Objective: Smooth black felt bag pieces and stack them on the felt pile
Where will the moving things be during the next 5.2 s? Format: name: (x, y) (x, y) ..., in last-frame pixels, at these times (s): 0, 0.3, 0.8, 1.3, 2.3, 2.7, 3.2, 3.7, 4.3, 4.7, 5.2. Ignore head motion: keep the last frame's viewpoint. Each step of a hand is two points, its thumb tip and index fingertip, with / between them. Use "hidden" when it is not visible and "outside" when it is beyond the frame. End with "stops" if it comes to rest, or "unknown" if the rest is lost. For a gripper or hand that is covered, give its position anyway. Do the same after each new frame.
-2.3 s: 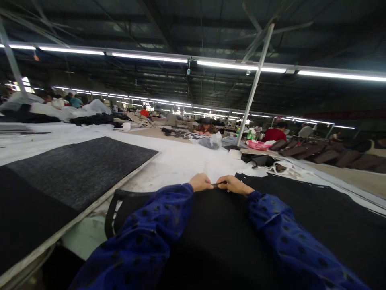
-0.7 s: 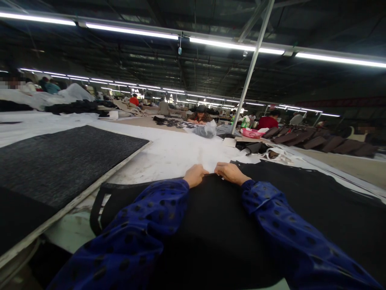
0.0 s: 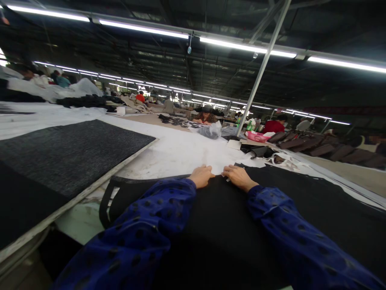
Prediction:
black felt bag piece: (214, 230) (214, 228) (205, 230) (198, 231) (182, 229) (175, 229) (181, 224) (194, 222) (217, 227) (205, 232) (200, 232)
left hand: (208, 178)/(215, 179) (207, 178)/(215, 179) (190, 179)/(192, 183) (186, 180)/(189, 183) (150, 181)/(157, 185) (130, 181)/(139, 184) (129, 181)/(139, 184) (130, 180)/(142, 181) (170, 187)/(174, 191) (155, 186)/(159, 190) (151, 187)/(157, 191)
right hand: (227, 175)/(223, 177) (223, 175)/(214, 176) (227, 181)/(211, 179) (216, 183)/(202, 182) (192, 183)/(176, 182) (184, 181)/(166, 181) (195, 170)/(190, 169) (220, 175)/(223, 175) (210, 179)/(199, 178) (193, 190)/(178, 187) (188, 189)/(166, 188)

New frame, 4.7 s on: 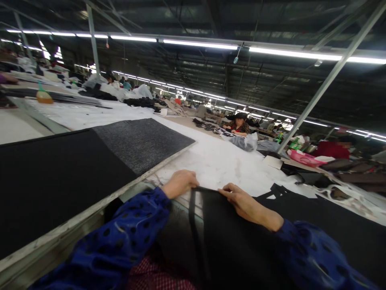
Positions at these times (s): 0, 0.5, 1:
black felt bag piece: (241, 246) (236, 243) (231, 243)
left hand: (196, 185)/(198, 189) (193, 184)/(196, 190) (189, 182)/(193, 185)
right hand: (231, 199)/(215, 192) (226, 197)/(204, 189) (219, 196)/(196, 187)

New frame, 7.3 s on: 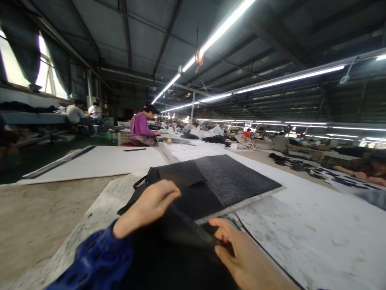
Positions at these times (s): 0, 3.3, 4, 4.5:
black felt bag piece: (172, 250) outside outside outside

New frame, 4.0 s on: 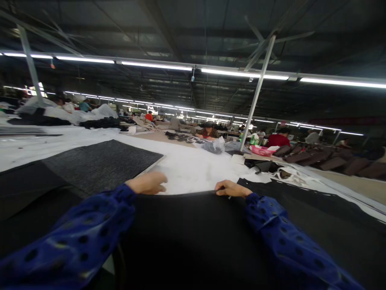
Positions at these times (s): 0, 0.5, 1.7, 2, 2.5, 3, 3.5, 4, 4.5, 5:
black felt bag piece: (190, 240) (212, 243) (213, 249) (215, 251) (217, 248) (216, 250) (215, 252) (215, 253) (216, 248) (205, 251)
left hand: (164, 190)/(167, 186) (213, 194)/(216, 192) (212, 194)/(218, 193) (212, 194)/(218, 196) (211, 195)/(219, 195) (212, 194)/(219, 194) (211, 195)/(220, 194) (211, 195)/(221, 195) (204, 196)/(213, 196) (190, 196)/(194, 199)
right hand: (218, 195)/(217, 193) (224, 191)/(223, 192) (225, 191)/(224, 194) (225, 192)/(224, 196) (228, 188)/(218, 187) (226, 190)/(219, 189) (225, 191)/(221, 192) (226, 193)/(223, 196) (225, 193)/(219, 195) (224, 196)/(210, 196)

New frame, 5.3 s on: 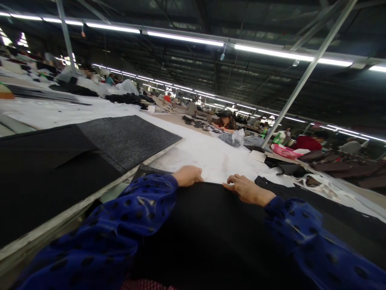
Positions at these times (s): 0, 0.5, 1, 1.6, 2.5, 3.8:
black felt bag piece: (211, 235) (206, 235) (197, 229) (192, 224) (246, 225) (218, 236)
left hand: (196, 180)/(203, 184) (188, 179)/(195, 184) (160, 174)/(169, 179) (161, 174)/(165, 176) (198, 185)/(200, 188) (174, 183)/(178, 177)
right hand: (237, 190)/(223, 188) (227, 188)/(208, 185) (216, 185)/(198, 184) (192, 181)/(181, 175) (277, 175)/(273, 176) (213, 193)/(188, 187)

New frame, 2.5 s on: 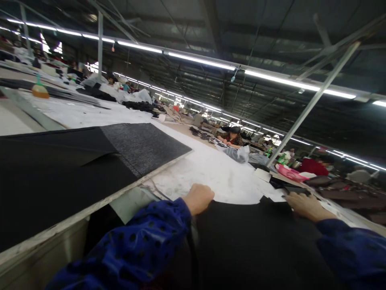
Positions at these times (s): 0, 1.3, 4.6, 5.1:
black felt bag piece: (253, 246) (226, 253) hidden hidden
left hand: (207, 197)/(208, 201) (186, 193)/(188, 187) (124, 182)/(122, 181) (108, 158)/(111, 146)
right hand: (285, 198)/(281, 198) (221, 207)/(197, 198) unknown

